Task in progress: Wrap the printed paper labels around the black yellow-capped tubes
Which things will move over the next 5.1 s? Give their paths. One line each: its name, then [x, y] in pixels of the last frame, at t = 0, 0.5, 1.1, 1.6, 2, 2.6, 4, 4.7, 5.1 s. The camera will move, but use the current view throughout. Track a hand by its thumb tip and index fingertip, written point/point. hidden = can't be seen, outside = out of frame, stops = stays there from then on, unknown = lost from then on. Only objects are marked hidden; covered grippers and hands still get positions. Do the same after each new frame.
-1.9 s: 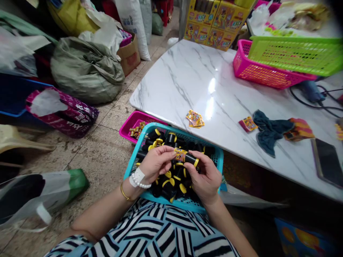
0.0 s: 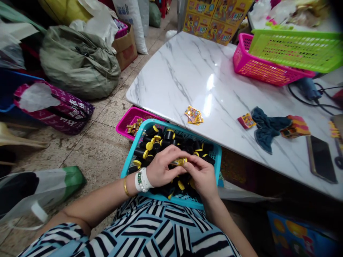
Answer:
black tube with yellow cap: [181, 162] [182, 160] [183, 163] [182, 167] [186, 165] [188, 161] [185, 161] [186, 167] [189, 166]
printed yellow label sleeve: [180, 162] [181, 160] [181, 162] [181, 166] [184, 165] [186, 160] [183, 160] [185, 167] [188, 166]
left hand: [186, 168]/[189, 154] [183, 163]/[184, 155] [186, 166]/[184, 163] [187, 155]/[183, 172] [191, 170]/[186, 167] [190, 171]/[194, 155] [184, 166]/[186, 158] [183, 173]/[192, 165] [188, 171]/[196, 164]
right hand: [185, 163]/[184, 156] [187, 167]/[187, 155] [187, 170]/[187, 161] [187, 176]/[184, 167] [192, 175]/[192, 166] [192, 168]/[193, 159] [189, 169]/[190, 160] [193, 162]/[187, 166] [193, 166]/[189, 165]

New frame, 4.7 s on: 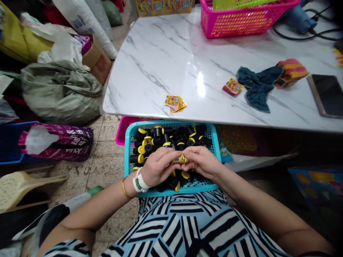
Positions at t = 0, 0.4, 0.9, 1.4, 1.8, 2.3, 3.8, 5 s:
black tube with yellow cap: [180, 159] [181, 157] [182, 153] [180, 151] [179, 153] [175, 158] [181, 166] [179, 160]
printed yellow label sleeve: [178, 159] [180, 157] [181, 153] [180, 151] [178, 153] [174, 158] [180, 166] [179, 160]
left hand: [179, 166]/[184, 156] [181, 162]/[186, 153] [182, 157]/[184, 151] [179, 157]/[174, 144] [173, 157]/[170, 158] [176, 158]/[176, 151] [177, 155]/[182, 161] [176, 150]/[178, 162]
right hand: [183, 152]/[181, 158] [184, 156]/[182, 156] [185, 149]/[183, 157] [186, 151]/[184, 147] [182, 158]/[184, 150] [182, 165]/[181, 156] [185, 168]/[182, 163] [184, 166]/[182, 163]

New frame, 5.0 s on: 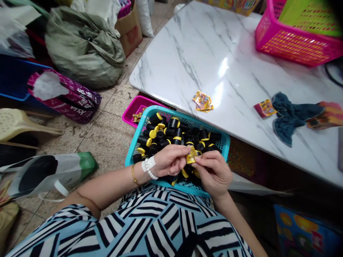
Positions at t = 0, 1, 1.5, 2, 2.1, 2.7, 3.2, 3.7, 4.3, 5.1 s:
black tube with yellow cap: [191, 156] [156, 131] hidden hidden hidden hidden hidden hidden hidden hidden
printed yellow label sleeve: [191, 156] [156, 131] hidden hidden hidden hidden hidden hidden hidden hidden
printed yellow label sleeve: hidden hidden hidden hidden hidden [200, 101] [198, 98] [188, 142] [188, 147] [188, 148]
left hand: [194, 146]/[189, 158] [150, 123]/[154, 126] [131, 110]/[134, 112] [145, 129]/[147, 126] [151, 133]/[154, 131] [176, 159]/[177, 158] [178, 144]/[179, 147] [189, 141]/[186, 141] [178, 145]/[176, 147] [178, 149]/[179, 147]
right hand: [193, 163]/[195, 159] [199, 170]/[199, 167] [198, 165]/[197, 163] [202, 95]/[200, 94] [199, 94]/[197, 97] [197, 99]/[202, 96] [202, 91]/[200, 94] [193, 145]/[193, 143] [191, 145]/[189, 153] [189, 151]/[185, 158]

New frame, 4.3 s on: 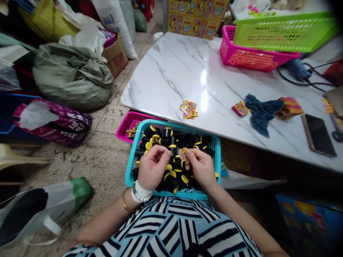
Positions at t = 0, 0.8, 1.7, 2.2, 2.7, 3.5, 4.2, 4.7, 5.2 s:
printed yellow label sleeve: [183, 153] [183, 154] [166, 153] [179, 152] [179, 151] [181, 151] [176, 153] [184, 153] [185, 156]
black tube with yellow cap: hidden hidden [176, 172] [193, 154] [191, 154] [192, 152] [184, 155] [188, 155] [186, 157]
left hand: [173, 152]/[171, 155] [174, 156]/[174, 155] [165, 151]/[163, 151] [179, 149]/[175, 152] [180, 147]/[177, 151] [180, 147]/[178, 150] [187, 156]/[185, 151] [186, 153]/[186, 153] [184, 152]/[184, 152]
right hand: [185, 151]/[184, 159] [184, 157]/[182, 164] [173, 177]/[169, 169] [196, 160]/[194, 147] [191, 156]/[195, 149] [191, 155]/[197, 149] [185, 163]/[188, 151] [193, 161]/[192, 150] [192, 163]/[192, 155]

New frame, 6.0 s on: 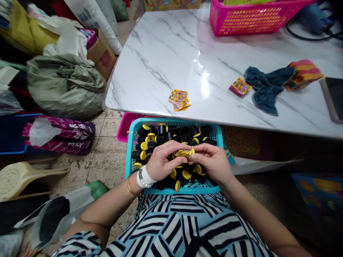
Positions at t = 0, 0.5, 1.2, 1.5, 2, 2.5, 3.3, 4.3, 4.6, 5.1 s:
printed yellow label sleeve: [184, 153] [179, 153] [182, 154] [184, 154] [182, 149] [181, 156] [181, 160] hidden hidden hidden
black tube with yellow cap: [186, 153] [180, 153] [184, 155] [186, 154] [184, 150] [183, 157] [182, 161] hidden hidden hidden
printed yellow label sleeve: hidden hidden hidden hidden hidden hidden hidden [175, 96] [173, 97] [176, 158]
left hand: [187, 160]/[192, 149] [186, 161]/[185, 156] [186, 157]/[187, 155] [191, 162]/[190, 152] [188, 152]/[186, 149] [184, 149]/[182, 157] [181, 149]/[181, 159] unknown
right hand: [189, 157]/[189, 151] [186, 159]/[184, 152] [192, 161]/[188, 149] [191, 157]/[191, 150] [188, 157]/[190, 150] [188, 161]/[185, 152] [185, 162]/[182, 156] [180, 94]/[180, 92] [179, 93]/[178, 94] [177, 157]/[177, 149]

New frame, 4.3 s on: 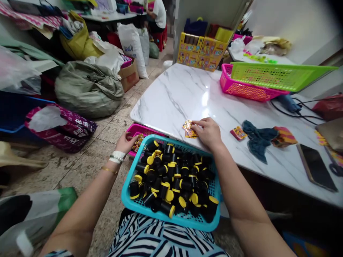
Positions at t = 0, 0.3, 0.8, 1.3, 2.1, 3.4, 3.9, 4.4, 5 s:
printed yellow label sleeve: [189, 126] [189, 126] [181, 179] [187, 178] [174, 176] [168, 173] [177, 174] [179, 169] [184, 170]
right hand: [193, 125]/[193, 124] [194, 125]/[192, 125] [183, 177]/[183, 170] [192, 172]/[188, 183] [177, 182]/[176, 191] [194, 194]/[188, 180] [193, 188]/[185, 176] [198, 182]/[199, 170] [195, 175]/[200, 169]

